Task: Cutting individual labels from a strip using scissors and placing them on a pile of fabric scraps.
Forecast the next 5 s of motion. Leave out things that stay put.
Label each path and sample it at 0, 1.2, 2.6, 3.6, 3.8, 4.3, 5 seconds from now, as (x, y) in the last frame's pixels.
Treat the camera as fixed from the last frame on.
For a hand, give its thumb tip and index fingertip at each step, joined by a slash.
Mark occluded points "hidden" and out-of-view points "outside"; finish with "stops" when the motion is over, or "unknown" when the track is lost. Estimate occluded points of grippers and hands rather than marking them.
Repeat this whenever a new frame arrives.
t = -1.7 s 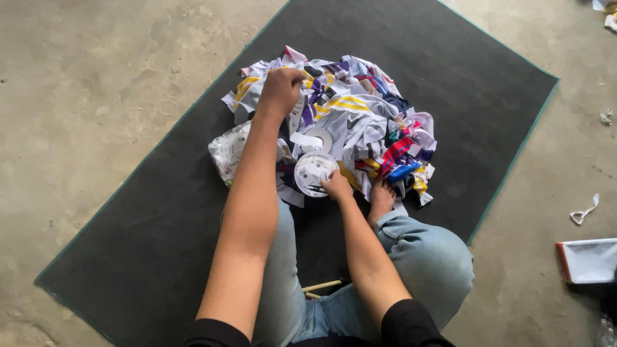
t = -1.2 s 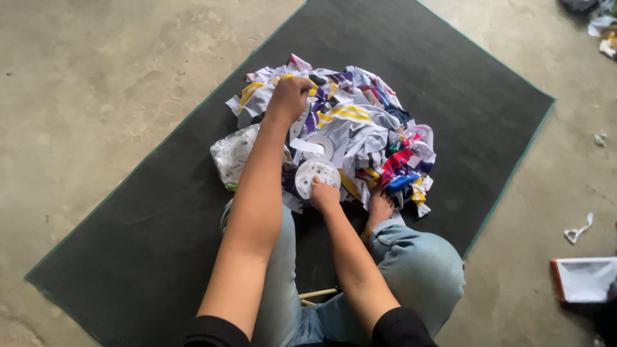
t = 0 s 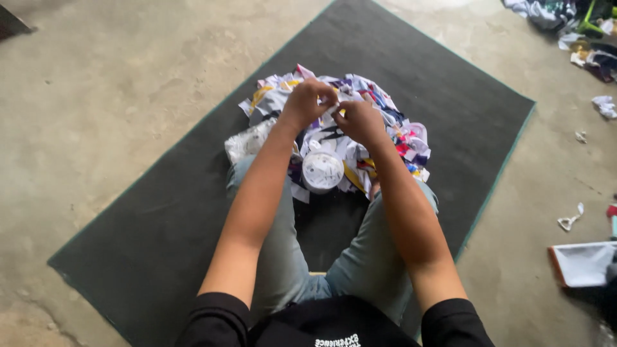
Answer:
red and black thread snips: (333, 132) (366, 123) (452, 106) (470, 117) (470, 119) (457, 118) (408, 115)
white printed label strip: (331, 109) (350, 94) (379, 100) (382, 93) (372, 97) (299, 96) (309, 102)
left hand: (333, 102)/(334, 102) (336, 111)/(332, 105) (321, 133)/(307, 122) (288, 92)/(283, 93) (278, 91)/(278, 91) (299, 77)/(279, 84) (304, 74)/(300, 63)
right hand: (335, 112)/(337, 114) (352, 102)/(346, 110) (453, 91)/(448, 90) (471, 98)/(465, 102) (471, 96)/(464, 112) (457, 94)/(446, 104) (387, 108)/(390, 107)

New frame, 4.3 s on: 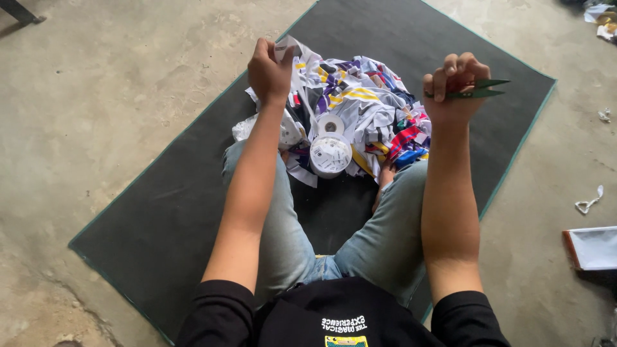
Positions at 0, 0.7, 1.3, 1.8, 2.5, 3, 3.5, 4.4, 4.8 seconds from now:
red and black thread snips: (469, 90) (415, 87) hidden hidden hidden (421, 79) (399, 89) (368, 113) hidden
white printed label strip: (297, 67) (308, 74) (338, 67) (339, 60) (349, 49) (377, 74) (360, 98) (344, 116) (339, 121)
left hand: (297, 46)/(276, 56) (302, 43)/(297, 30) (353, 79)/(348, 43) (355, 89)/(346, 39) (349, 94)/(335, 37) (352, 128)/(344, 107) (348, 95)/(348, 76) (343, 88)/(352, 80) (346, 96)/(353, 88)
right hand: (470, 62)/(458, 74) (392, 80)/(396, 79) (353, 81)/(340, 84) (335, 95)/(322, 88) (372, 67)/(375, 39) (412, 56)/(406, 49) (382, 69)/(379, 68) (351, 90)/(351, 93) (341, 101)/(343, 105)

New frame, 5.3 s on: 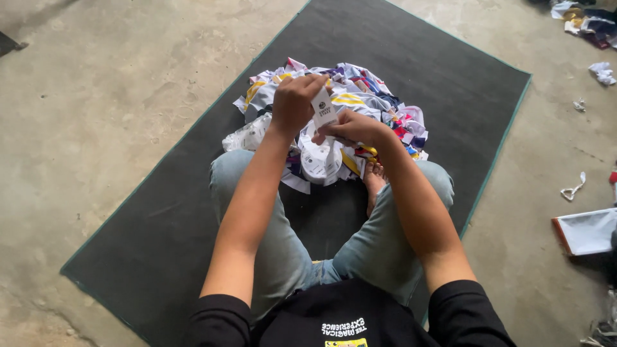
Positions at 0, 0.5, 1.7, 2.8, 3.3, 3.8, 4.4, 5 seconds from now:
red and black thread snips: hidden hidden (353, 96) (349, 102) (393, 94) (426, 96) (477, 99) (381, 114)
white printed label strip: (323, 109) (320, 98) (324, 101) (330, 141) (355, 111) (346, 96) (354, 79) (356, 111)
left hand: (318, 92)/(328, 77) (291, 65)/(288, 58) (314, 105)/(300, 106) (333, 82)/(338, 99) (359, 98)/(358, 85) (336, 85)/(342, 72) (245, 71)/(249, 71) (345, 109)/(347, 91)
right hand: (318, 129)/(318, 140) (350, 127)/(349, 142) (339, 76)/(334, 93) (342, 77)/(337, 86) (378, 77)/(372, 88) (352, 102)/(354, 110) (482, 65)/(467, 86) (369, 86)/(368, 96)

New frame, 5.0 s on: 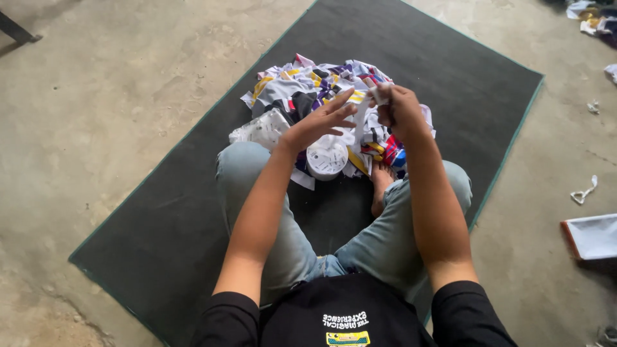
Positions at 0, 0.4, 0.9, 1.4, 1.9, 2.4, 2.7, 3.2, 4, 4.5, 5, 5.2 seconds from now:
red and black thread snips: (389, 112) (377, 121) (375, 125) (396, 111) (418, 96) hidden hidden hidden (397, 122) (389, 115) (382, 106) (369, 110)
white printed label strip: (364, 109) (365, 124) (364, 120) (347, 84) (346, 97) (348, 152) (355, 144) (360, 134) (360, 126) (360, 144) (347, 144) (343, 145)
left hand: (353, 107)/(355, 88) (354, 105)/(357, 89) (360, 108)/(363, 87) (281, 72)/(308, 55) (314, 86)/(333, 94) (366, 116)/(357, 94) (359, 122)/(352, 107) (367, 134)/(373, 122) (356, 107)/(356, 98) (375, 149)/(375, 144) (356, 104)/(354, 96) (349, 101)/(343, 83)
right hand: (378, 84)/(376, 93) (360, 94)/(363, 107) (358, 99)/(362, 111) (377, 107)/(369, 116) (406, 81)/(405, 78) (359, 111)/(358, 119) (366, 119)/(370, 128) (373, 117)/(365, 125) (389, 90)/(388, 106) (376, 98)/(368, 111) (368, 97)/(357, 105) (357, 100)/(349, 109)

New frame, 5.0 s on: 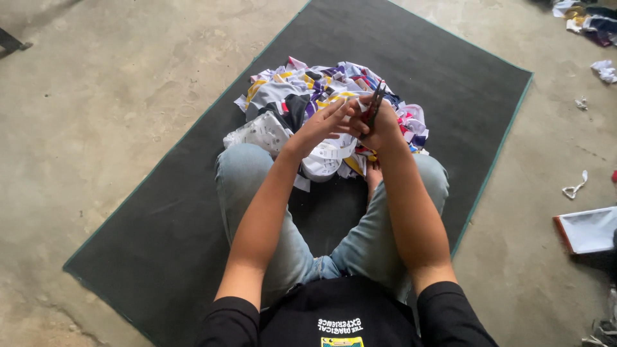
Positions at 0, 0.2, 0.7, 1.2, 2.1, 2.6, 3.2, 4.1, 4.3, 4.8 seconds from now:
red and black thread snips: (373, 106) (360, 110) (380, 144) (401, 103) (362, 127) (360, 119) (357, 109) (347, 117) (346, 124) (332, 94)
white printed label strip: (339, 145) (335, 146) (313, 109) (318, 119) (331, 137) (297, 128) (332, 124) (324, 119) (322, 126) (307, 125)
left hand: (346, 104)/(344, 97) (339, 102)/(333, 84) (275, 74)/(285, 65) (287, 126)/(275, 123) (346, 119)/(344, 91) (306, 111)/(305, 99) (334, 130)/(337, 99) (336, 124)/(333, 102) (336, 124)/(336, 113) (313, 98)/(309, 92)
right hand: (359, 98)/(348, 106) (348, 101)/(340, 110) (357, 153)/(348, 145) (391, 89)/(372, 95) (344, 115)/(346, 127) (344, 109)/(343, 112) (340, 124)/(340, 120) (344, 130)/(337, 129) (343, 135)/(333, 133) (353, 99)/(344, 102)

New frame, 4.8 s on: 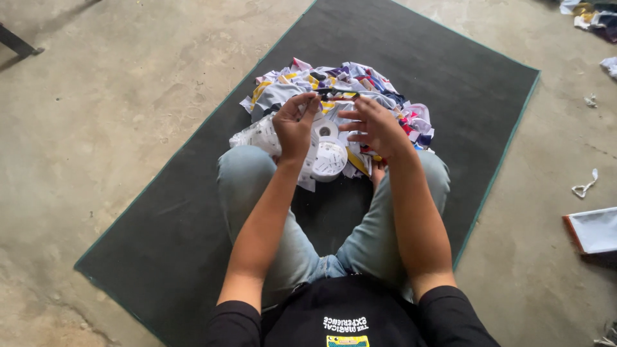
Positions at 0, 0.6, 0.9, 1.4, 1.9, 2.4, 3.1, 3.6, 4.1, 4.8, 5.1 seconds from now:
red and black thread snips: (337, 94) (371, 109) (374, 110) (384, 104) (398, 110) (386, 114) (386, 116) (387, 122) (382, 119) (403, 113) (405, 115)
white printed label strip: (313, 125) (338, 127) (336, 121) (328, 122) (330, 125) (340, 135) (340, 135) (340, 143) (338, 124) (342, 133) (346, 135)
left hand: (319, 99)/(315, 93) (349, 117)/(346, 108) (349, 120)/(346, 104) (335, 115)/(334, 99) (339, 116)/(336, 97) (360, 135)/(356, 111) (355, 129)/(357, 117) (351, 126)/(358, 133) (351, 127)/(350, 124) (353, 135)/(352, 106) (350, 135)/(349, 102)
right hand: (359, 100)/(349, 102) (377, 88)/(364, 114) (370, 96)/(366, 117) (392, 89)/(383, 112) (391, 94)/(389, 114) (377, 97)/(375, 116) (374, 99)/(364, 115) (351, 116)/(355, 136) (360, 107)/(359, 136) (379, 104)/(388, 124) (376, 103)/(381, 126)

